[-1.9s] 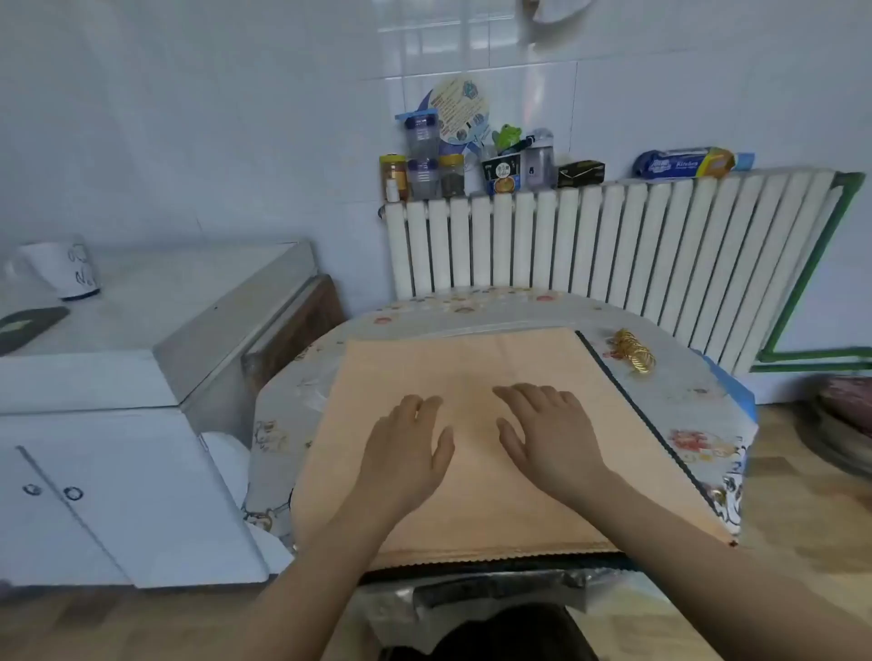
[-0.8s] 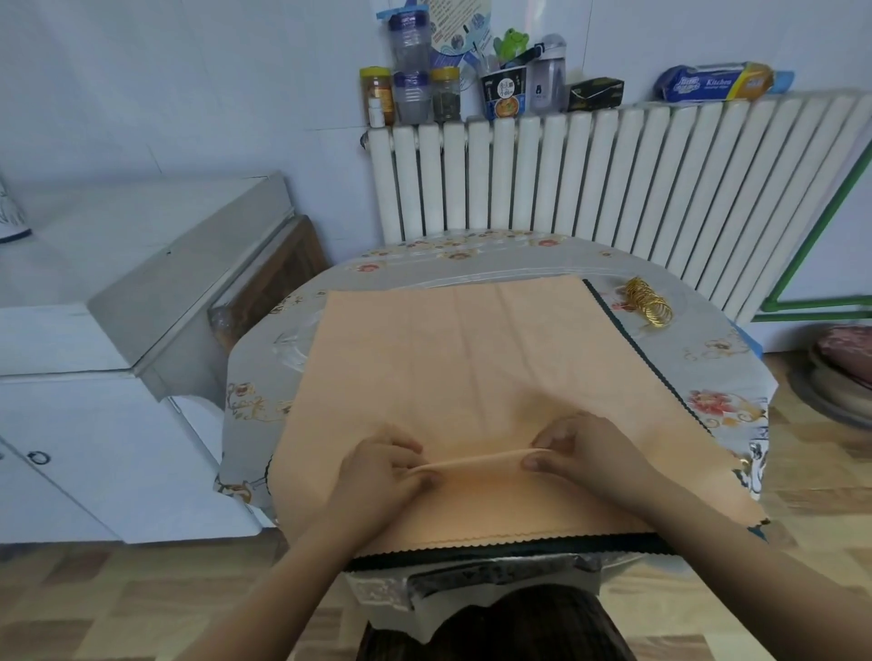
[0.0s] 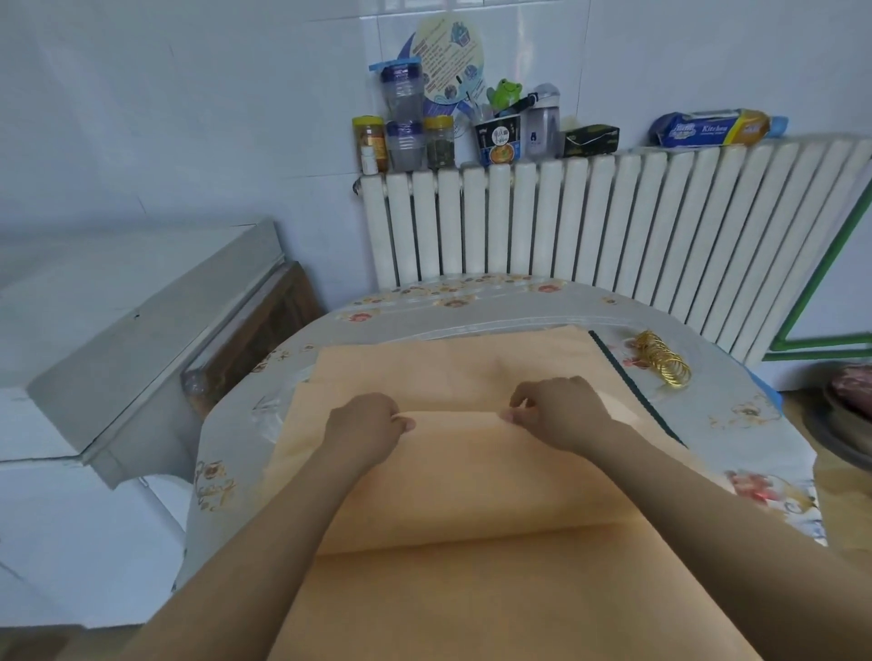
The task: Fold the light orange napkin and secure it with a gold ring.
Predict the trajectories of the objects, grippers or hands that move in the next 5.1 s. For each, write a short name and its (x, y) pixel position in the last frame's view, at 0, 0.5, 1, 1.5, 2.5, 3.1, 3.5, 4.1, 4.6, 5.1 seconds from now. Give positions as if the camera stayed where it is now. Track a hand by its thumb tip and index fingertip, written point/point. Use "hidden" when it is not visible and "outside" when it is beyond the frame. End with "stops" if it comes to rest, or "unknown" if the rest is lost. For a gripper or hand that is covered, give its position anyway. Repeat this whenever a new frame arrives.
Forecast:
light orange napkin: (466, 470) (449, 448) (443, 433) (441, 433) (463, 434) (470, 424) (470, 424) (470, 424) (470, 424) (470, 434)
left hand: (411, 411)/(387, 431) (398, 390)/(394, 394) (392, 366)/(393, 364) (385, 364)/(388, 367) (462, 402)/(458, 371) (467, 417)/(465, 402) (477, 452)/(468, 412) (445, 452)/(448, 416) (354, 425)/(360, 421) (349, 391)/(344, 372)
right hand: (498, 402)/(510, 397) (478, 378)/(485, 379) (471, 360)/(476, 358) (464, 356)/(474, 358) (574, 345)/(570, 343) (509, 390)/(503, 372) (524, 429)/(529, 398) (482, 441)/(482, 410) (405, 446)/(403, 430) (403, 458)/(402, 444)

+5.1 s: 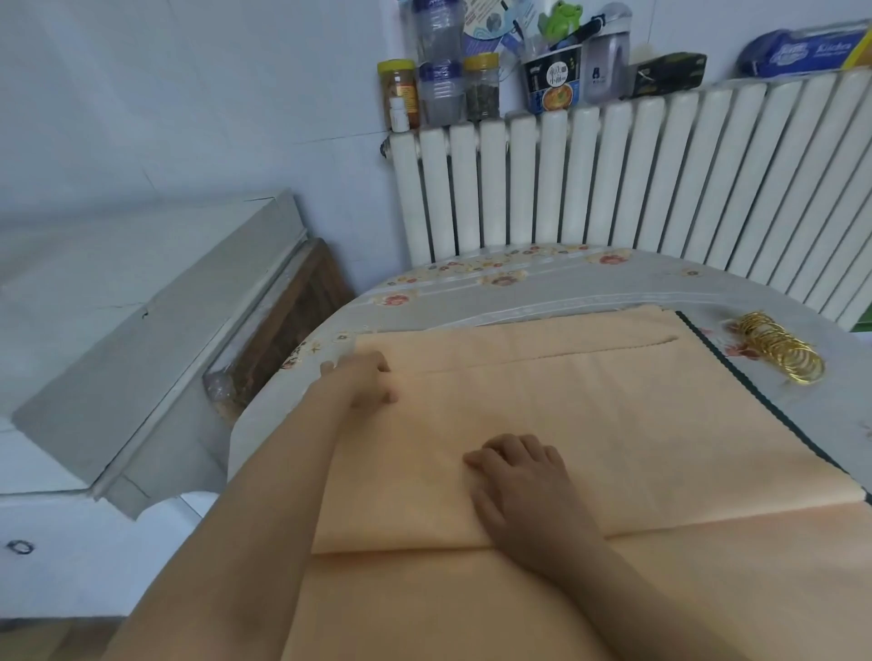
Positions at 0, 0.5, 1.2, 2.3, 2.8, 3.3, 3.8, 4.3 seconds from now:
light orange napkin: (538, 443) (564, 446) (571, 443) (577, 447) (577, 447) (568, 443) (573, 445) (542, 462)
left hand: (393, 394)/(386, 370) (455, 430)/(464, 403) (449, 484)/(445, 442) (494, 453)/(488, 410) (504, 413)/(498, 378) (507, 408)/(500, 373) (505, 410)/(498, 374) (512, 410)/(503, 380)
right hand: (472, 489)/(466, 466) (506, 444)/(494, 412) (510, 473)/(493, 462) (538, 528)/(519, 476) (545, 469)/(535, 446) (630, 350)/(626, 339) (664, 355)/(645, 358) (566, 456)/(561, 451)

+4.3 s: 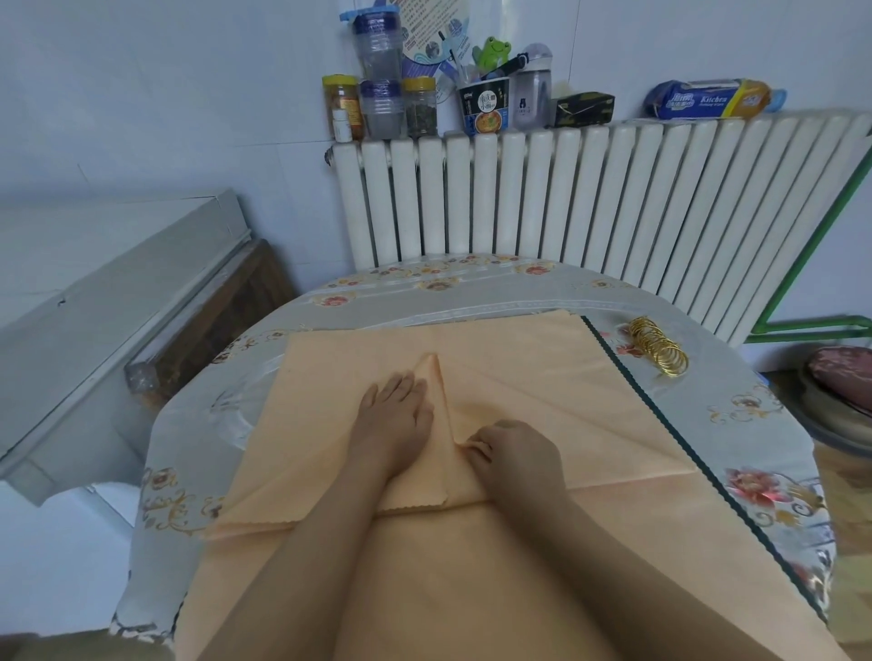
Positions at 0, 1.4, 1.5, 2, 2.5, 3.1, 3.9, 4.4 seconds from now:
light orange napkin: (447, 443) (447, 452) (447, 450) (438, 450) (466, 444) (478, 428) stops
left hand: (426, 399)/(423, 372) (434, 398)/(421, 402) (426, 404)/(412, 424) (391, 508)/(394, 504) (361, 407)/(383, 409) (413, 367)/(404, 356) (412, 369)/(417, 347) (438, 376)/(434, 354)
right hand: (464, 435)/(464, 432) (438, 509)/(440, 507) (437, 507)/(442, 508) (432, 510)/(448, 504) (442, 484)/(460, 500) (444, 481)/(473, 491) (448, 484)/(462, 476) (445, 475)/(449, 483)

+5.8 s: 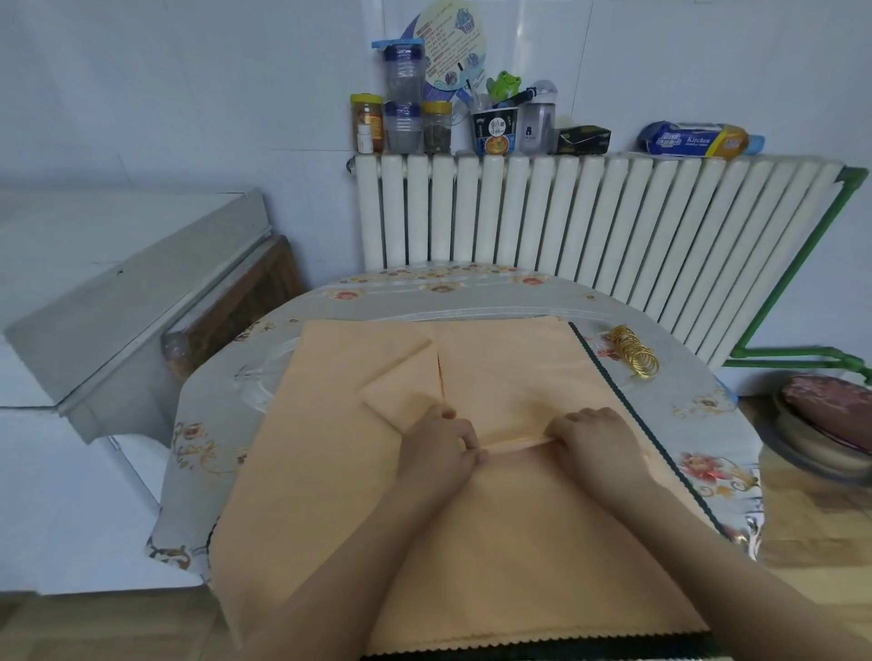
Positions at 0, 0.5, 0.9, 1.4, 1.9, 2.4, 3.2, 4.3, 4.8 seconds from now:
light orange napkin: (463, 402) (468, 437) (452, 437) (450, 439) (447, 440) (447, 444) (445, 485) (444, 483) (445, 470)
left hand: (487, 450)/(480, 448) (469, 483)/(454, 496) (452, 487)/(442, 485) (454, 497)/(466, 493) (436, 462)/(462, 456) (448, 477)/(462, 470) (430, 477)/(440, 441) (430, 550)/(437, 520) (447, 511)/(438, 478)
right hand: (575, 472)/(562, 461) (519, 389)/(509, 387) (470, 393)/(462, 372) (461, 381)/(470, 372) (461, 434)/(467, 439) (464, 521)/(462, 523) (511, 501)/(486, 480) (502, 526)/(512, 528) (495, 495)/(504, 495)

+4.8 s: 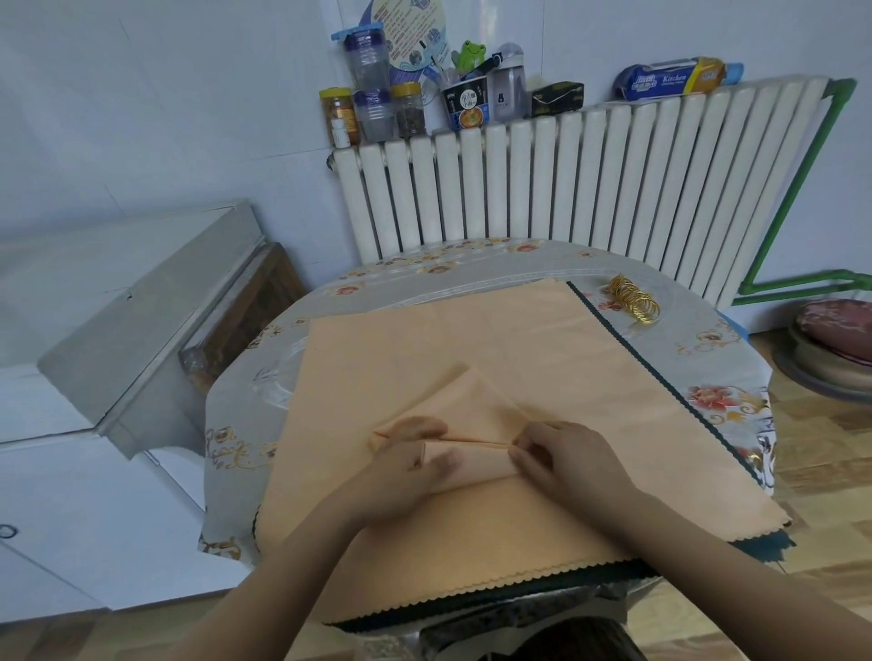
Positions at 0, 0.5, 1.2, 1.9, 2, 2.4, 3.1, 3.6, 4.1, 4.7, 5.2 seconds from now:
light orange napkin: (461, 433) (465, 431) (479, 445) (467, 438) (467, 439) (464, 438) (461, 456) (463, 452) (465, 454) (451, 427) (440, 457)
left hand: (467, 469)/(456, 444) (431, 434)/(423, 435) (516, 404)/(533, 403) (493, 432)/(496, 430) (485, 435)/(492, 432) (479, 443)/(489, 438) (474, 443)/(478, 438) (476, 452)/(482, 428) (482, 451)/(468, 433) (472, 421)/(471, 424) (422, 469)/(389, 456)
right hand: (511, 450)/(520, 449) (516, 448)/(516, 452) (511, 438)/(508, 441) (516, 454)/(527, 440) (517, 457)/(525, 435) (516, 460)/(520, 453) (540, 445)/(525, 446) (520, 449)/(518, 435) (523, 448)/(533, 438) (528, 457)/(517, 447) (510, 456)/(507, 454)

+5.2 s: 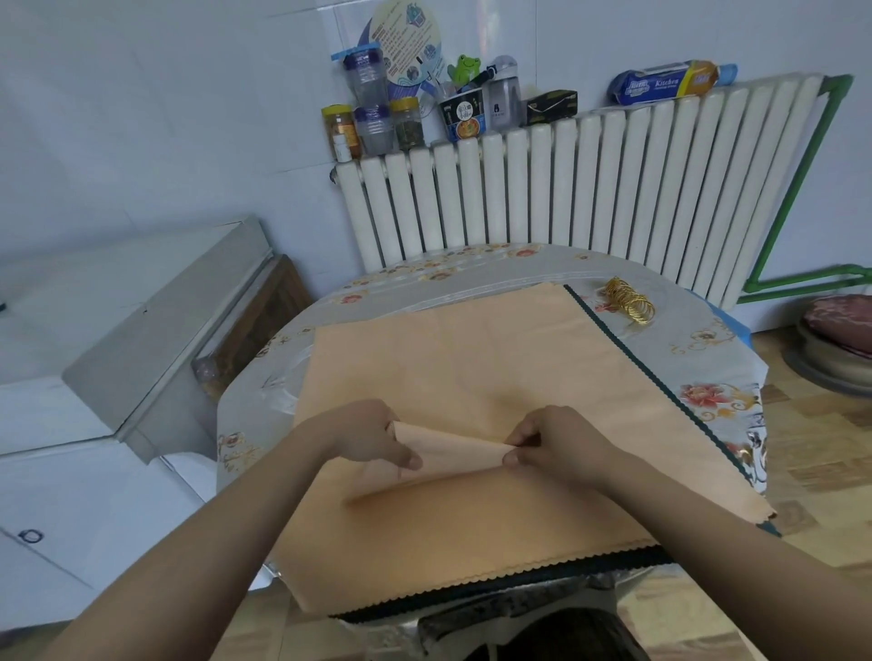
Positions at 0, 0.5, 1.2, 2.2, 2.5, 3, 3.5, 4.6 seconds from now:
light orange napkin: (439, 457) (440, 450) (462, 435) (496, 350) (501, 326) (505, 324) (487, 352) (468, 431)
gold spiral napkin ring: (639, 309) (639, 309) (639, 309) (639, 309) (639, 309) (640, 311) (604, 349) (488, 443)
left hand: (421, 469)/(390, 456) (428, 456)/(437, 420) (434, 450)/(432, 443) (503, 336)/(504, 334) (498, 342)/(495, 338) (502, 335)/(498, 334) (482, 360)/(482, 357) (460, 444)/(476, 427)
right hand: (506, 455)/(503, 453) (495, 445)/(485, 444) (493, 440)/(504, 442) (544, 344)/(548, 333) (613, 313)/(650, 291) (630, 312)/(655, 286) (592, 364)/(591, 336) (469, 448)/(492, 431)

